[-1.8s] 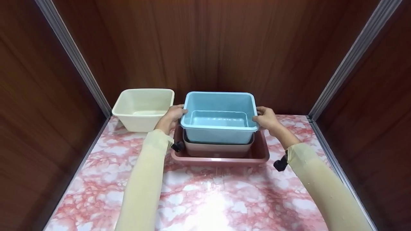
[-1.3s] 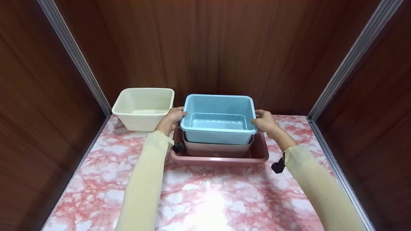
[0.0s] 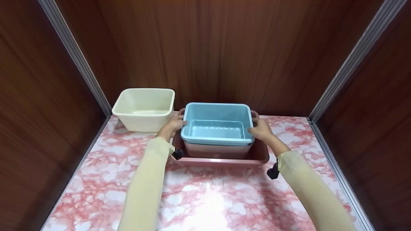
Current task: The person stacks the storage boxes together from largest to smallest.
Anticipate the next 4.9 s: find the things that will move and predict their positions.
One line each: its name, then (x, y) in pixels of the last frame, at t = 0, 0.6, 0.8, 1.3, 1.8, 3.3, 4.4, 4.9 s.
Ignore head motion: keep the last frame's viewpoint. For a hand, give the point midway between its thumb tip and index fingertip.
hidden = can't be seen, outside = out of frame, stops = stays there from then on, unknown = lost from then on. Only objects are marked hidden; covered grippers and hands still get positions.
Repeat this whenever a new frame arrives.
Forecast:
left hand: (191, 117) (191, 119) (191, 120) (191, 119) (190, 121) (168, 116) (168, 119) (168, 124)

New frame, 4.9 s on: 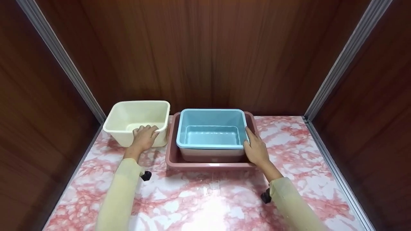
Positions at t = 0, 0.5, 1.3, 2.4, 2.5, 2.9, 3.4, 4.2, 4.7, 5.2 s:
cream plastic storage box: (137, 123) (136, 127) (136, 134) (135, 140) stops
left hand: (162, 130) (163, 136) (162, 146) (163, 151) (163, 152) (162, 151) (140, 137) (108, 127) (110, 130) (109, 132)
right hand: (249, 131) (249, 130) (248, 131) (249, 130) (249, 131) (248, 131) (243, 128) (190, 134) (176, 136) (170, 141)

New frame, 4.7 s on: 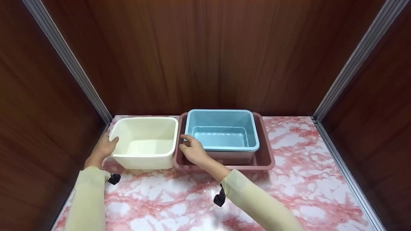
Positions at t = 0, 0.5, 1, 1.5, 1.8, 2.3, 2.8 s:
cream plastic storage box: (144, 142) (144, 142) (144, 143) (138, 142) (134, 137) (137, 124) (158, 113)
left hand: (117, 131) (116, 133) (116, 134) (109, 133) (102, 126) (101, 112) (119, 101)
right hand: (184, 138) (177, 142) (176, 143) (173, 142) (171, 137) (180, 127) (205, 112)

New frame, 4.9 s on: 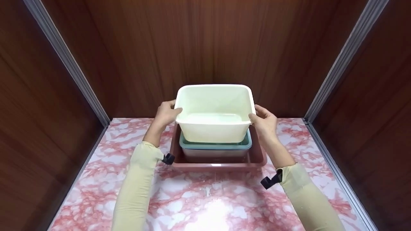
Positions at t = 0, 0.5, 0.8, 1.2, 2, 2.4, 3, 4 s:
cream plastic storage box: (215, 113) (215, 117) (215, 119) (215, 121) (214, 124) (215, 125) stops
left hand: (185, 103) (186, 108) (188, 111) (188, 113) (188, 118) (190, 121) stops
right hand: (255, 108) (253, 113) (254, 117) (254, 120) (251, 125) (251, 127) stops

